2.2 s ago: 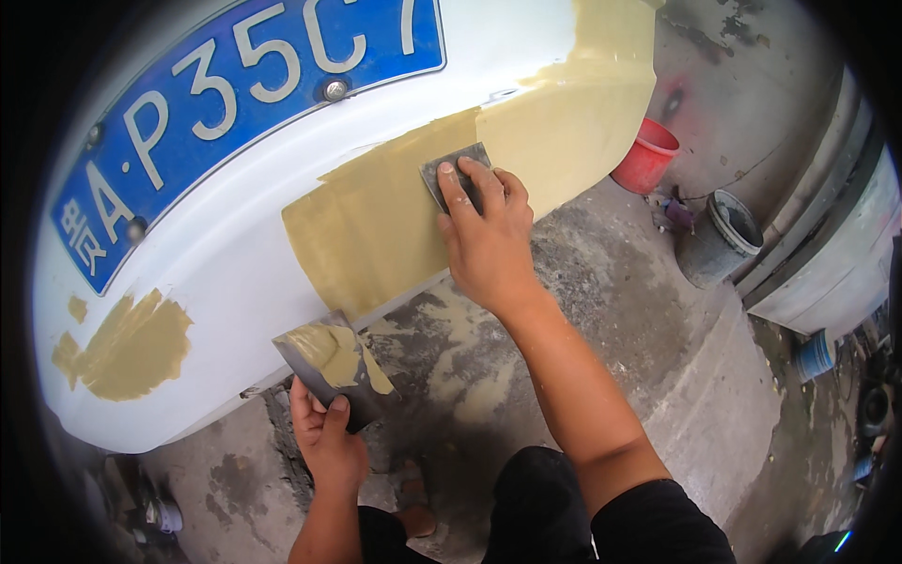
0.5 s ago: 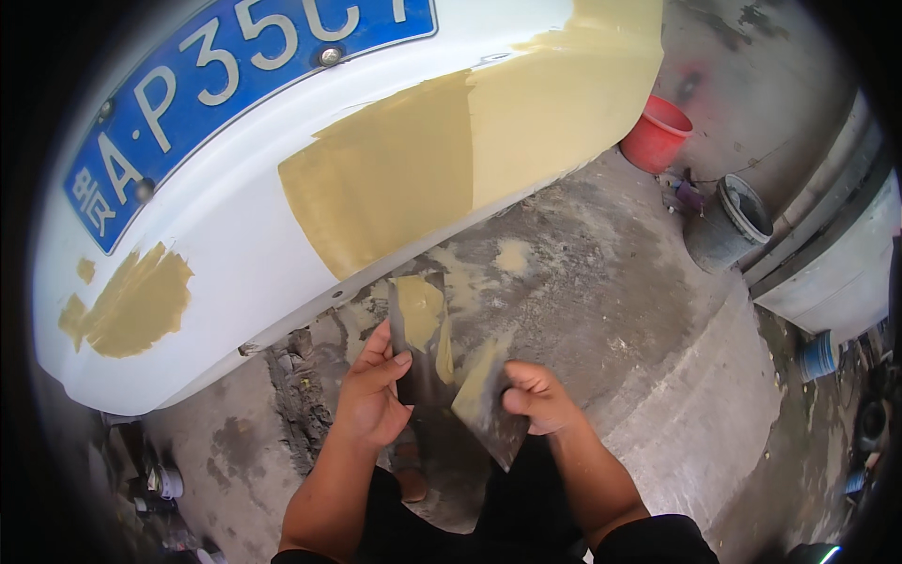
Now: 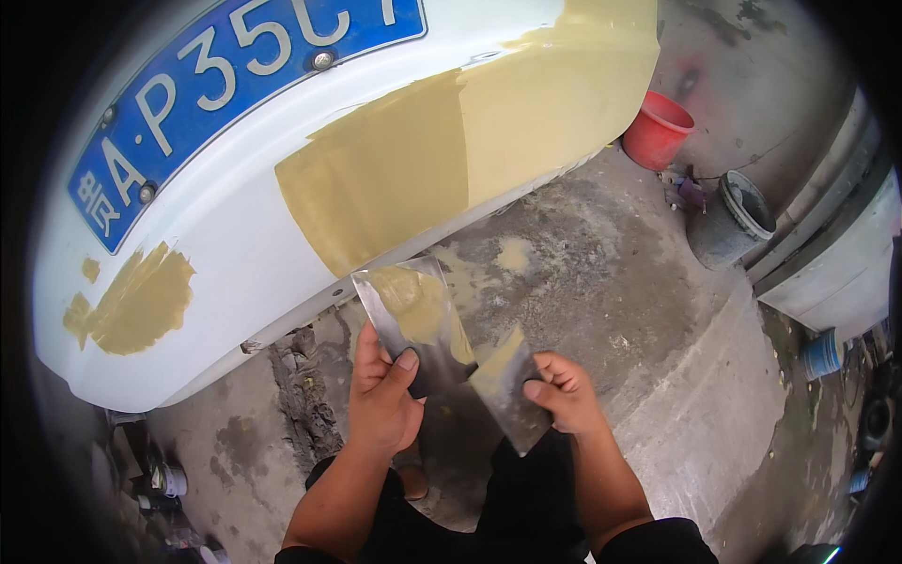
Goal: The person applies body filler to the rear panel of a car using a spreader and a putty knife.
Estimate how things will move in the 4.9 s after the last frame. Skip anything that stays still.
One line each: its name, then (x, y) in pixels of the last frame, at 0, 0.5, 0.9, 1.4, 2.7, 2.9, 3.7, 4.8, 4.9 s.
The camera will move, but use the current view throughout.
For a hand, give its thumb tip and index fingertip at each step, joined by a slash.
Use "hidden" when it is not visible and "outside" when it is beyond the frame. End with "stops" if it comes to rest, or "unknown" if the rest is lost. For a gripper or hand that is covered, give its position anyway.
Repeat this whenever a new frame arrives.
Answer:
metal putty knife loaded with filler: (416, 321) (466, 341) (468, 360) (464, 342) (225, 243) (226, 255) (223, 236) (217, 241) (215, 241)
flat gray metal spreader: (513, 391) (514, 361) (535, 339) (573, 321) (578, 174) (562, 144) (488, 95) (485, 127) (487, 142)
left hand: (414, 357)/(396, 303) (453, 380)/(462, 343) (447, 369)/(456, 335) (452, 365)/(451, 322) (214, 268)/(209, 240) (216, 273)/(211, 243) (211, 255)/(208, 230) (206, 259)/(202, 235) (206, 260)/(201, 235)
right hand: (526, 380)/(517, 363) (525, 360)/(525, 326) (567, 370)/(553, 342) (575, 348)/(556, 315) (567, 211)/(567, 154) (562, 184)/(559, 128) (496, 140)/(478, 88) (490, 170)/(471, 122) (490, 184)/(474, 139)

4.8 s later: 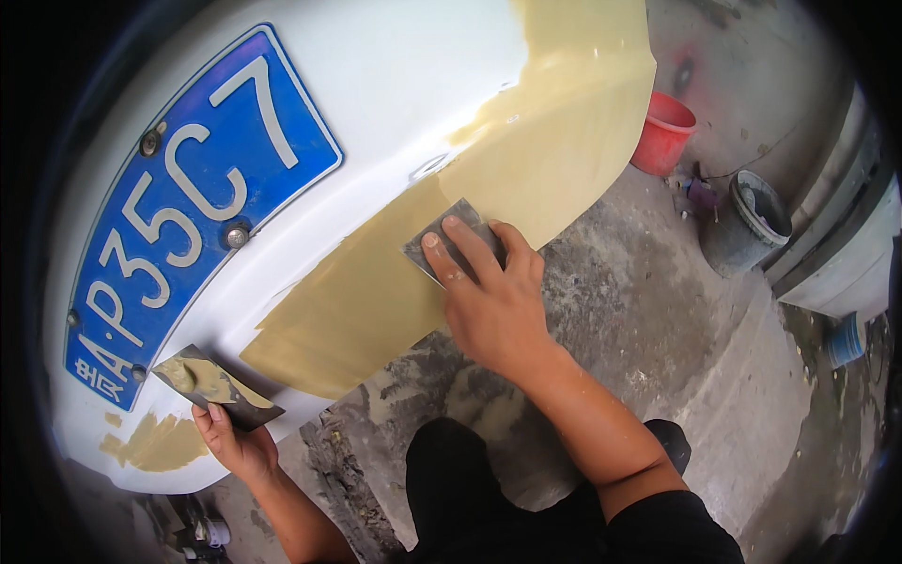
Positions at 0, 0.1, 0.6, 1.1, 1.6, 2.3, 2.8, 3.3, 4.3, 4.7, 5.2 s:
metal putty knife loaded with filler: (217, 388) (216, 387) (211, 389) (209, 388) (370, 402) (339, 437) (344, 438) (339, 434) (390, 364) (386, 375) (465, 434)
flat gray metal spreader: (454, 243) (460, 254) (472, 296) (482, 322) (441, 436) (420, 241) (489, 232) (467, 338) (497, 359) (541, 305) (485, 182)
left hand: (213, 408)/(202, 383) (212, 409)/(201, 382) (206, 411)/(196, 384) (204, 409)/(192, 382) (368, 433)/(359, 415) (335, 458)/(326, 435) (338, 458)/(329, 435) (336, 453)/(328, 431) (393, 403)/(377, 372) (391, 413)/(380, 388) (457, 448)/(458, 437)
right hand: (467, 291)/(435, 244) (471, 300)/(443, 258) (478, 330)/(460, 299) (480, 343)/(465, 317) (462, 471)/(439, 442) (420, 297)/(409, 235) (485, 278)/(483, 225) (462, 361)/(467, 324) (504, 402)/(494, 359) (536, 348)/(530, 302) (492, 232)/(479, 179)

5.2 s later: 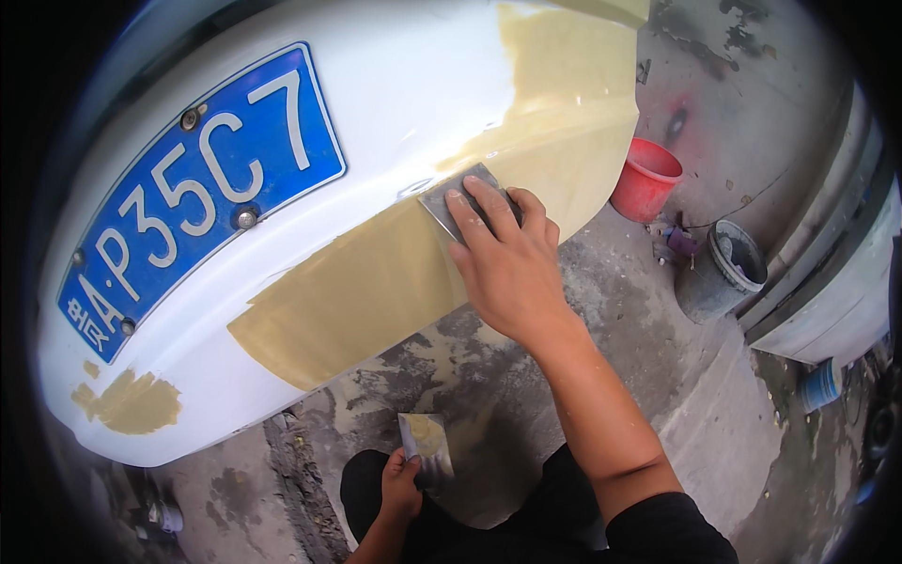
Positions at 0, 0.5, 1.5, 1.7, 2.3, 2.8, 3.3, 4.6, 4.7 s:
metal putty knife loaded with filler: (426, 446) (434, 442) (438, 439) (434, 438) (423, 430) (405, 415) (364, 384) (353, 417) (352, 420)
flat gray metal spreader: (464, 204) (451, 205) (460, 216) (464, 235) (477, 297) (490, 328) (495, 283) (511, 202) (463, 224)
left hand: (417, 458)/(419, 447) (424, 455)/(427, 444) (428, 453)/(431, 443) (424, 451)/(427, 441) (415, 445)/(416, 433) (398, 435)/(393, 415) (366, 416)/(352, 389) (347, 443)/(337, 417) (348, 443)/(337, 417)
right hand: (465, 249)/(459, 202) (454, 252)/(445, 204) (455, 261)/(448, 215) (458, 278)/(451, 234) (468, 326)/(465, 296) (470, 358)/(472, 327) (488, 322)/(497, 275) (485, 234)/(509, 194) (445, 260)/(464, 214)

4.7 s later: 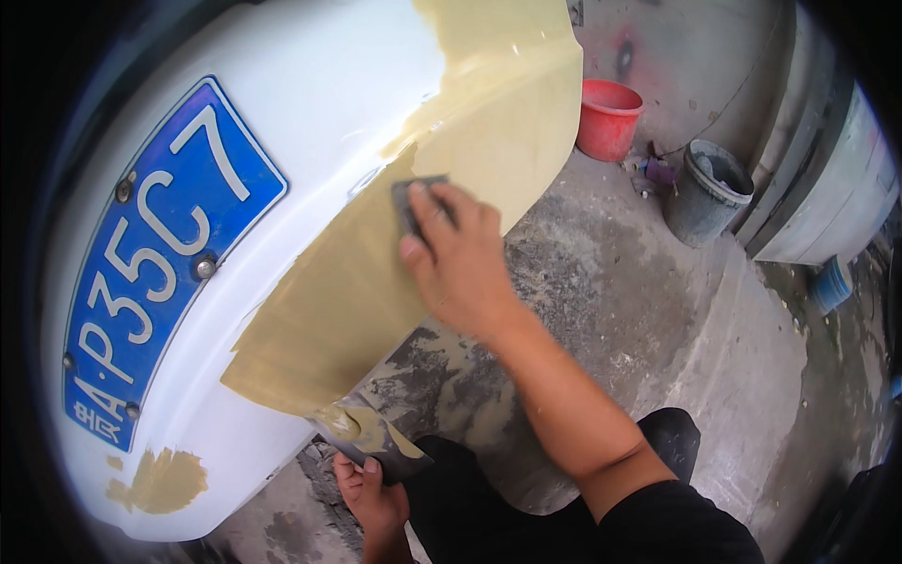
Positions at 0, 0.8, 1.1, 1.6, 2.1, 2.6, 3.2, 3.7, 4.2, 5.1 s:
metal putty knife loaded with filler: (369, 439) (373, 437) (379, 403) (377, 368) (398, 349) (442, 369) (473, 419) (476, 418) (472, 425) (439, 383)
flat gray metal spreader: (423, 209) (437, 329) (450, 402) (462, 337) (463, 335) (511, 209) (455, 149) (446, 178) (473, 234) (497, 304)
left hand: (372, 463)/(354, 439) (374, 462)/(356, 436) (380, 431)/(364, 406) (389, 406)/(361, 380) (418, 393)/(384, 358) (444, 408)/(428, 374) (472, 442)/(468, 418) (476, 443)/(471, 419) (471, 449)/(463, 426) (453, 412)/(428, 384)
right hand: (414, 251)/(421, 198) (433, 356)/(436, 321) (468, 424)/(438, 392) (478, 388)/(459, 351) (484, 379)/(458, 345) (517, 256)/(503, 211) (467, 195)/(445, 150) (458, 221)/(436, 179) (482, 269)/(461, 234) (505, 345)/(488, 314)

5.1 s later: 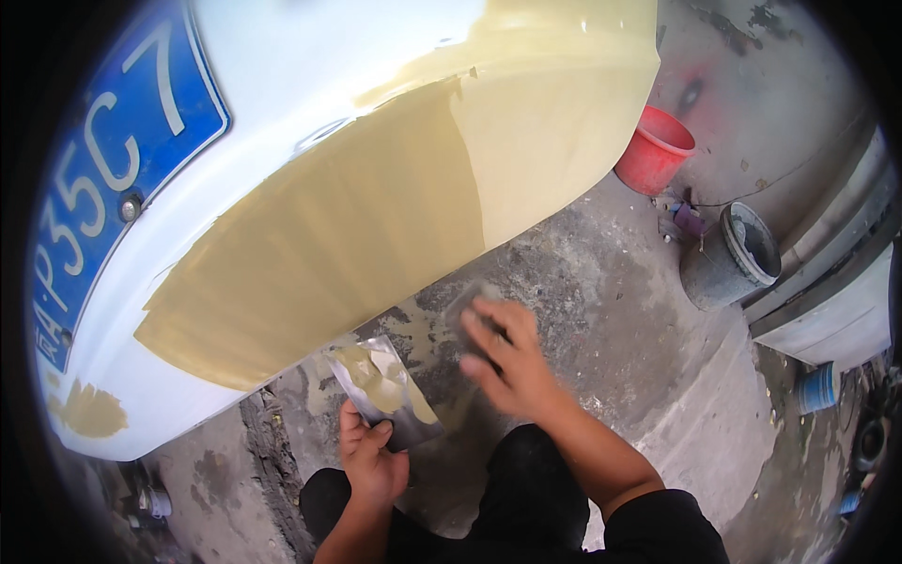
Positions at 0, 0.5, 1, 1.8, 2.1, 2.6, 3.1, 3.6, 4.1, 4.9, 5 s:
metal putty knife loaded with filler: (383, 391) (358, 398) (349, 403) (361, 391) (366, 358) (371, 366) (422, 406) (427, 406) stops
flat gray metal spreader: (476, 321) (519, 196) (449, 298) (434, 338) (491, 356) (529, 291) (515, 99) (469, 120) (516, 123) (499, 146) (501, 158)
left hand: (389, 428)/(372, 388) (363, 439)/(338, 396) (354, 439)/(332, 403) (367, 428)/(343, 385) (376, 407)/(344, 360) (380, 406)/(360, 370) (416, 430)/(414, 405) (422, 428)/(421, 404) stops
right hand: (470, 371)/(461, 332) (502, 241)/(521, 186) (439, 324)/(441, 284) (441, 391)/(430, 342) (482, 400)/(475, 361) (516, 321)/(519, 276) (509, 151)/(508, 99) (468, 176)/(462, 119) (508, 168)/(507, 113) (493, 198)/(484, 146) (500, 213)/(488, 159)

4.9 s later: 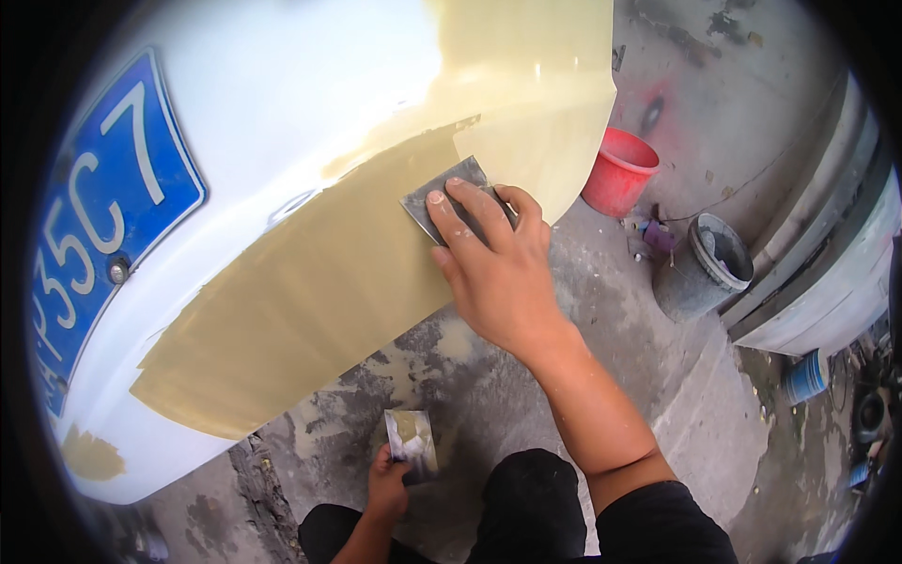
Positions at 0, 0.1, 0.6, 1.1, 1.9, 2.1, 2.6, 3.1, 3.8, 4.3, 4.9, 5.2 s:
metal putty knife loaded with filler: (411, 444) (413, 445) (411, 445) (401, 433) (376, 371) (404, 372) (418, 419) (410, 445) (380, 441) (427, 439) (429, 386) (421, 423)
flat gray metal spreader: (452, 202) (456, 212) (471, 279) (474, 310) (478, 424) (467, 417) (489, 384) (460, 428) (446, 315) (481, 407) (486, 386) (544, 209)
left hand: (410, 465)/(408, 442) (410, 467)/(407, 443) (407, 470)/(402, 443) (403, 463)/(392, 435) (395, 423)/(353, 369) (412, 428)/(402, 375) (398, 435)/(403, 402) (394, 451)/(398, 424) (367, 455)/(357, 427) (408, 449)/(414, 416) (416, 422)/(406, 389) (410, 436)/(406, 410)
right hand: (450, 251)/(438, 204) (459, 264)/(443, 215) (468, 316)/(459, 283) (468, 338)/(467, 311) (495, 423)/(483, 407) (475, 412)/(472, 390) (512, 410)/(488, 381) (490, 450)/(447, 447) (429, 341)/(450, 298) (490, 443)/(462, 405) (494, 419)/(485, 386) (553, 256)/(542, 197)

